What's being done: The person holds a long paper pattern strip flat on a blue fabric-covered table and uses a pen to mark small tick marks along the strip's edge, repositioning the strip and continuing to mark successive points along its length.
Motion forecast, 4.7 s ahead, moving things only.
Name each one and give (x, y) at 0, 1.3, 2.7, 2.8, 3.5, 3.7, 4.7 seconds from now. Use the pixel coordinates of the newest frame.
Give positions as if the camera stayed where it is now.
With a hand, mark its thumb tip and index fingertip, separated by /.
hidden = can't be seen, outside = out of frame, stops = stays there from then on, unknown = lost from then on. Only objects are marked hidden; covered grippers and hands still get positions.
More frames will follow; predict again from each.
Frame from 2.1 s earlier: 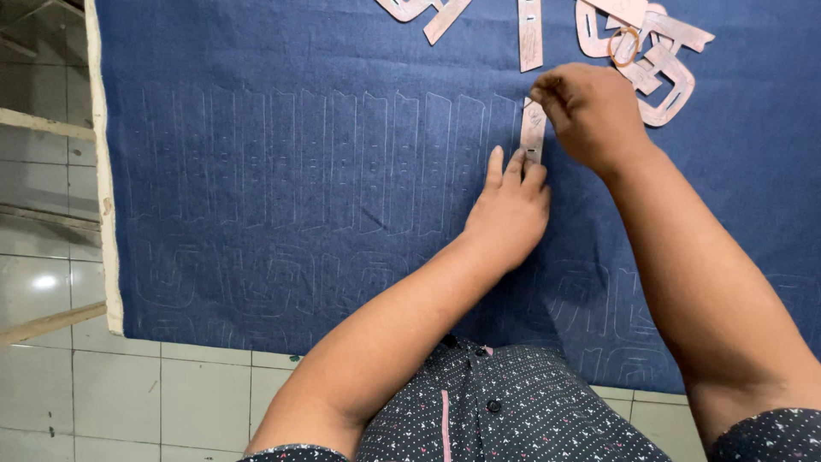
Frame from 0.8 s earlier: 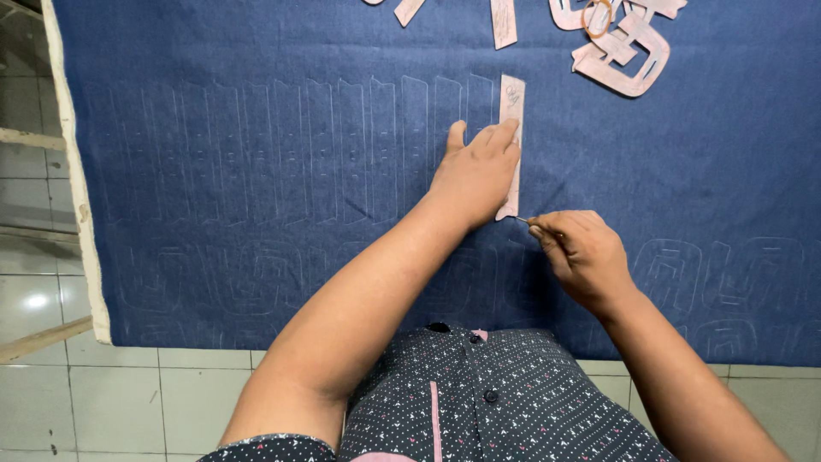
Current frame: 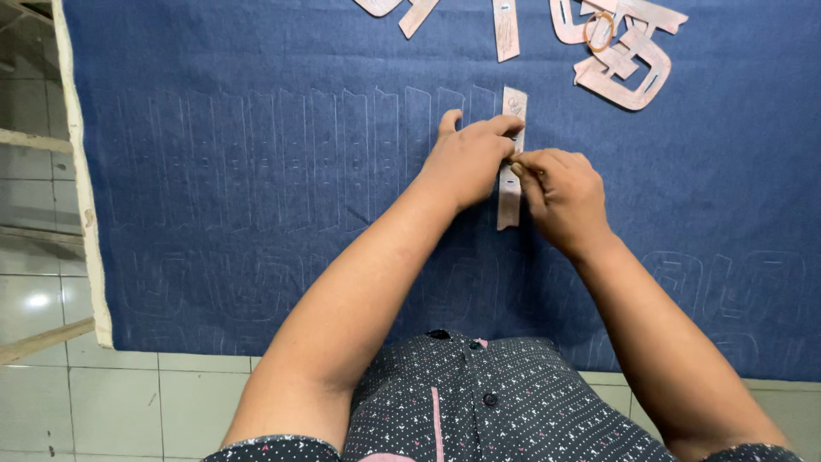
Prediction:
long pink slotted pattern strip: (512, 157) (513, 158) (551, 161) (550, 161) (550, 158) (551, 157) (548, 150)
thin gold marking pen: (520, 164) (542, 143) hidden hidden hidden (592, 184) (561, 76)
left hand: (496, 163)/(508, 161) (500, 182)/(495, 173) (537, 198)/(543, 147) (536, 197)/(543, 146) (538, 212)/(551, 157) (538, 212)/(550, 160) (559, 188)/(551, 173)
right hand: (521, 171)/(523, 167) (542, 144)/(543, 139) (555, 235)/(562, 186) (554, 233)/(562, 186) (554, 232)/(560, 185) (589, 193)/(588, 174) (560, 72)/(566, 76)

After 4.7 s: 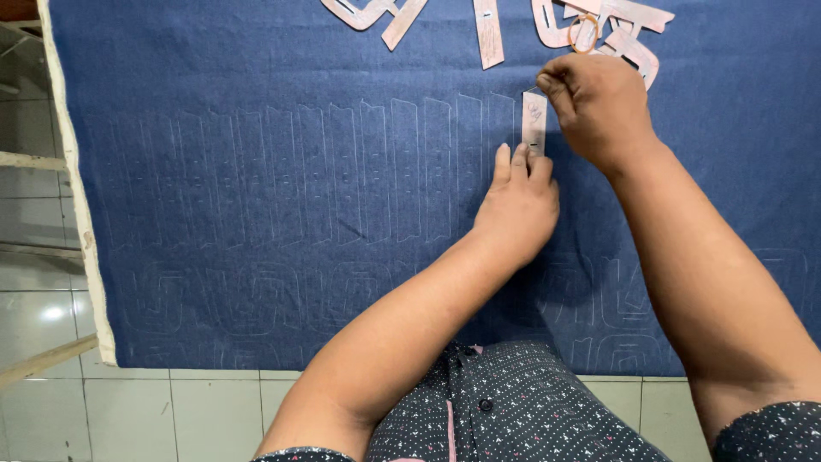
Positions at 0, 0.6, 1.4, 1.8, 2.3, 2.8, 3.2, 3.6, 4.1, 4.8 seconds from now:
thin gold marking pen: (541, 85) (560, 123) (549, 243) (545, 226) (567, 190) (550, 191) (563, 169) (565, 154) (550, 145) (577, 183)
rubber-banded bunch of pink curved templates: (600, 38) (600, 38) (600, 38) (600, 38) (600, 38) (600, 38) (600, 38) (600, 38) (600, 38) outside
left hand: (547, 195)/(539, 180) (537, 203)/(537, 184) (524, 212)/(538, 162) (523, 175)/(533, 165) (523, 189)/(531, 162) (524, 188)/(527, 167) (524, 193)/(524, 168) (524, 193)/(523, 170) (520, 192)/(520, 165) (530, 198)/(547, 145)
right hand: (540, 81)/(547, 84) (567, 130)/(572, 129) (548, 250)/(553, 247) (542, 229)/(548, 227) (568, 185)/(572, 185) (554, 190)/(552, 183) (558, 170)/(554, 164) (562, 152)/(559, 148) (553, 145)/(553, 141) (590, 87)/(606, 42)

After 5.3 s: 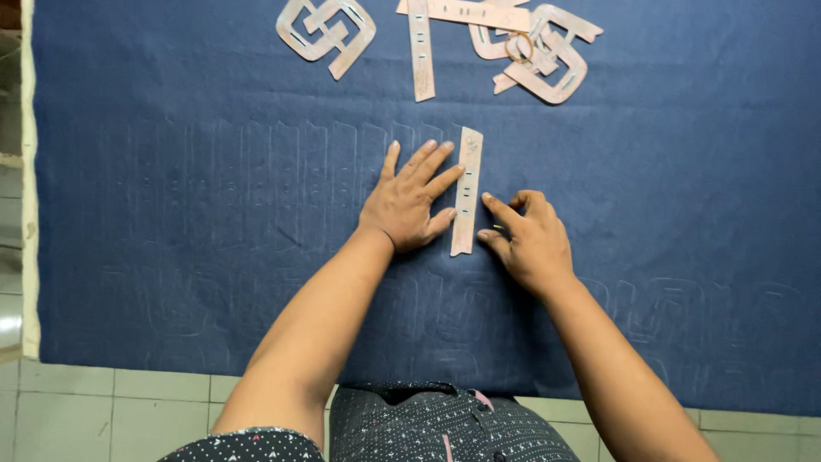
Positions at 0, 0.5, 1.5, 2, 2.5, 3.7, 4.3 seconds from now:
long pink slotted pattern strip: (467, 191) (475, 197) (475, 197) (482, 194) stops
thin gold marking pen: (499, 228) hidden hidden hidden hidden (515, 237) (516, 236)
left hand: (453, 216)/(458, 162) (461, 218)/(460, 163) (316, 269)/(279, 237) (477, 233)/(480, 183) (475, 223)/(484, 181) (476, 233)/(482, 182) (476, 232)/(483, 185)
right hand: (481, 238)/(486, 199) (531, 261)/(540, 232) (677, 348)/(696, 339) (522, 234)/(525, 208) (504, 248)/(505, 206) (497, 247)/(498, 201) (497, 247)/(498, 200)

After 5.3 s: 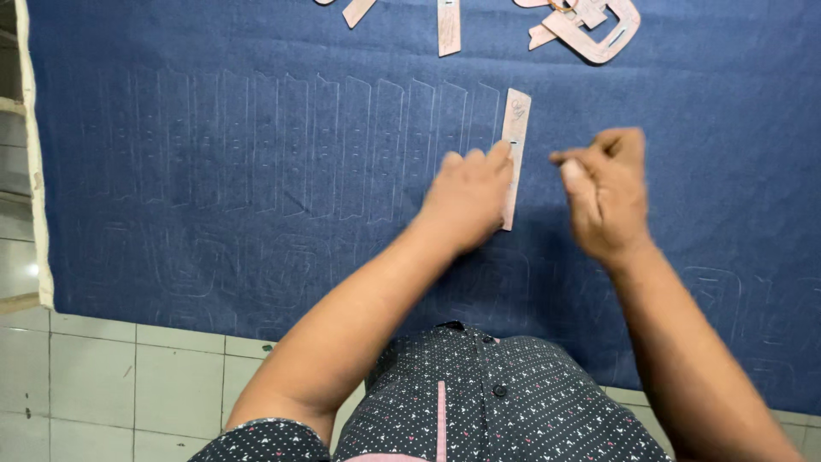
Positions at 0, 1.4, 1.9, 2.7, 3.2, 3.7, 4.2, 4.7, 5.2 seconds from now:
long pink slotted pattern strip: (513, 159) (512, 153) (513, 159) (510, 162) (510, 161) (510, 161) (510, 161) (510, 160) (544, 168)
thin gold marking pen: (559, 158) (538, 92) (522, 234) (502, 237) (539, 182) (537, 170) (528, 160) (559, 146) (564, 208)
left hand: (499, 215)/(505, 170) (509, 182)/(515, 162) (497, 197)/(513, 155) (495, 181)/(508, 160) (490, 183)/(508, 161) (494, 186)/(504, 156) (496, 184)/(498, 156) (493, 191)/(500, 157) (527, 214)/(543, 154)
right hand: (558, 169)/(555, 154) (536, 90)/(540, 85) (523, 242)/(525, 237) (499, 242)/(501, 234) (531, 178)/(532, 175) (530, 171)/(531, 167) (527, 155)/(528, 150) (554, 147)/(550, 142) (547, 229)/(560, 186)

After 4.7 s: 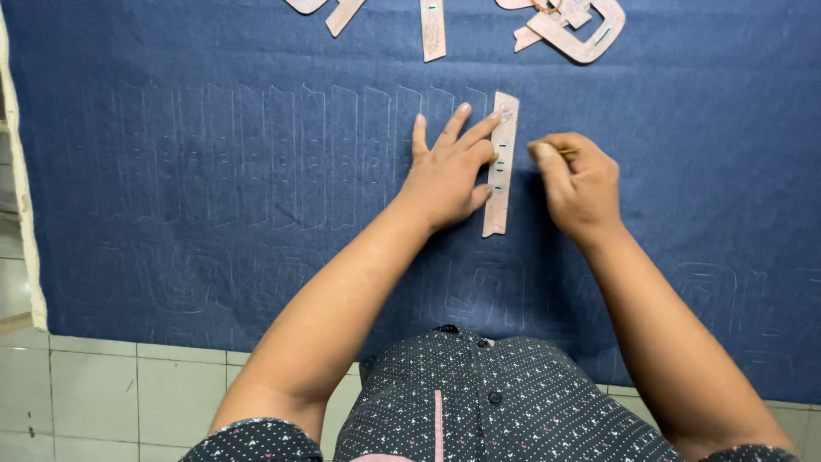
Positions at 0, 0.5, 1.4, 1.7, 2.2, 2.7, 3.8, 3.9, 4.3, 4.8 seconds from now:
long pink slotted pattern strip: (500, 164) (537, 171) (535, 168) (536, 167) (532, 162) (535, 151) (537, 166) stops
thin gold marking pen: (548, 150) (556, 211) (555, 210) (555, 210) (538, 143) (548, 75) (548, 242) (542, 244) (537, 234) (565, 191)
left hand: (485, 196)/(490, 163) (519, 218)/(533, 158) (516, 229)/(531, 156) (517, 226)/(531, 156) (542, 196)/(526, 175) (545, 196)/(538, 167) (518, 217)/(543, 157) (518, 221)/(545, 154) (524, 185)/(531, 171) (522, 200)/(532, 170)
right hand: (544, 151)/(539, 146) (540, 233)/(551, 189) (534, 234)/(547, 187) (537, 231)/(547, 189) (541, 147)/(540, 143) (547, 78)/(555, 79) (549, 255)/(551, 247) (541, 257)/(544, 250) (538, 241)/(539, 235) (565, 189)/(566, 186)

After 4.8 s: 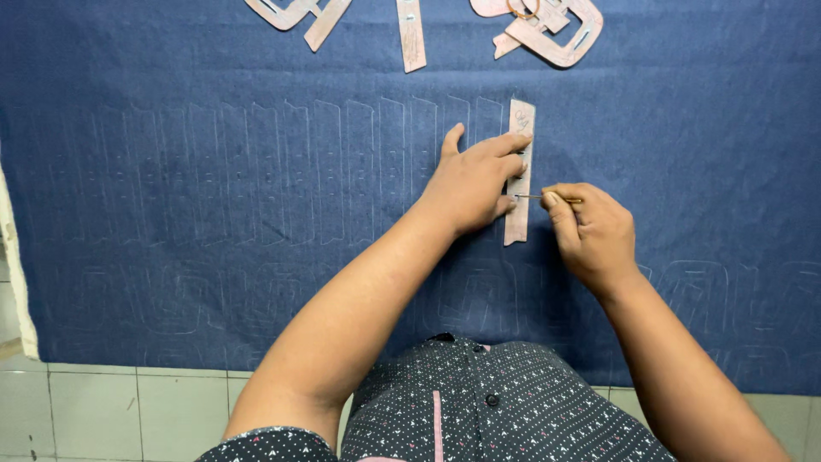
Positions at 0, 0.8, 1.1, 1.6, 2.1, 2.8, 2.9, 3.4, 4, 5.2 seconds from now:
long pink slotted pattern strip: (520, 172) (520, 172) (520, 171) (530, 174) (555, 175) (556, 175) (556, 175) (558, 174) (557, 173) (556, 162)
thin gold marking pen: (549, 198) (548, 179) (553, 157) (584, 202) (583, 225) (583, 224) (583, 224) hidden hidden (570, 94)
left hand: (508, 207)/(516, 177) (508, 204)/(505, 185) (508, 203)/(506, 187) (518, 222)/(527, 162) (541, 221)/(547, 161) (542, 230)/(551, 163) (543, 228)/(552, 162) (539, 213)/(556, 160) (547, 237)/(555, 161) (566, 205)/(559, 198)
right hand: (549, 196)/(549, 193) (548, 179)/(548, 172) (552, 157)/(552, 150) (584, 215)/(581, 195) (559, 246)/(568, 199) (561, 249)/(569, 198) (562, 247)/(569, 197) (561, 246)/(569, 197) (565, 245)/(570, 198) (572, 92)/(576, 91)

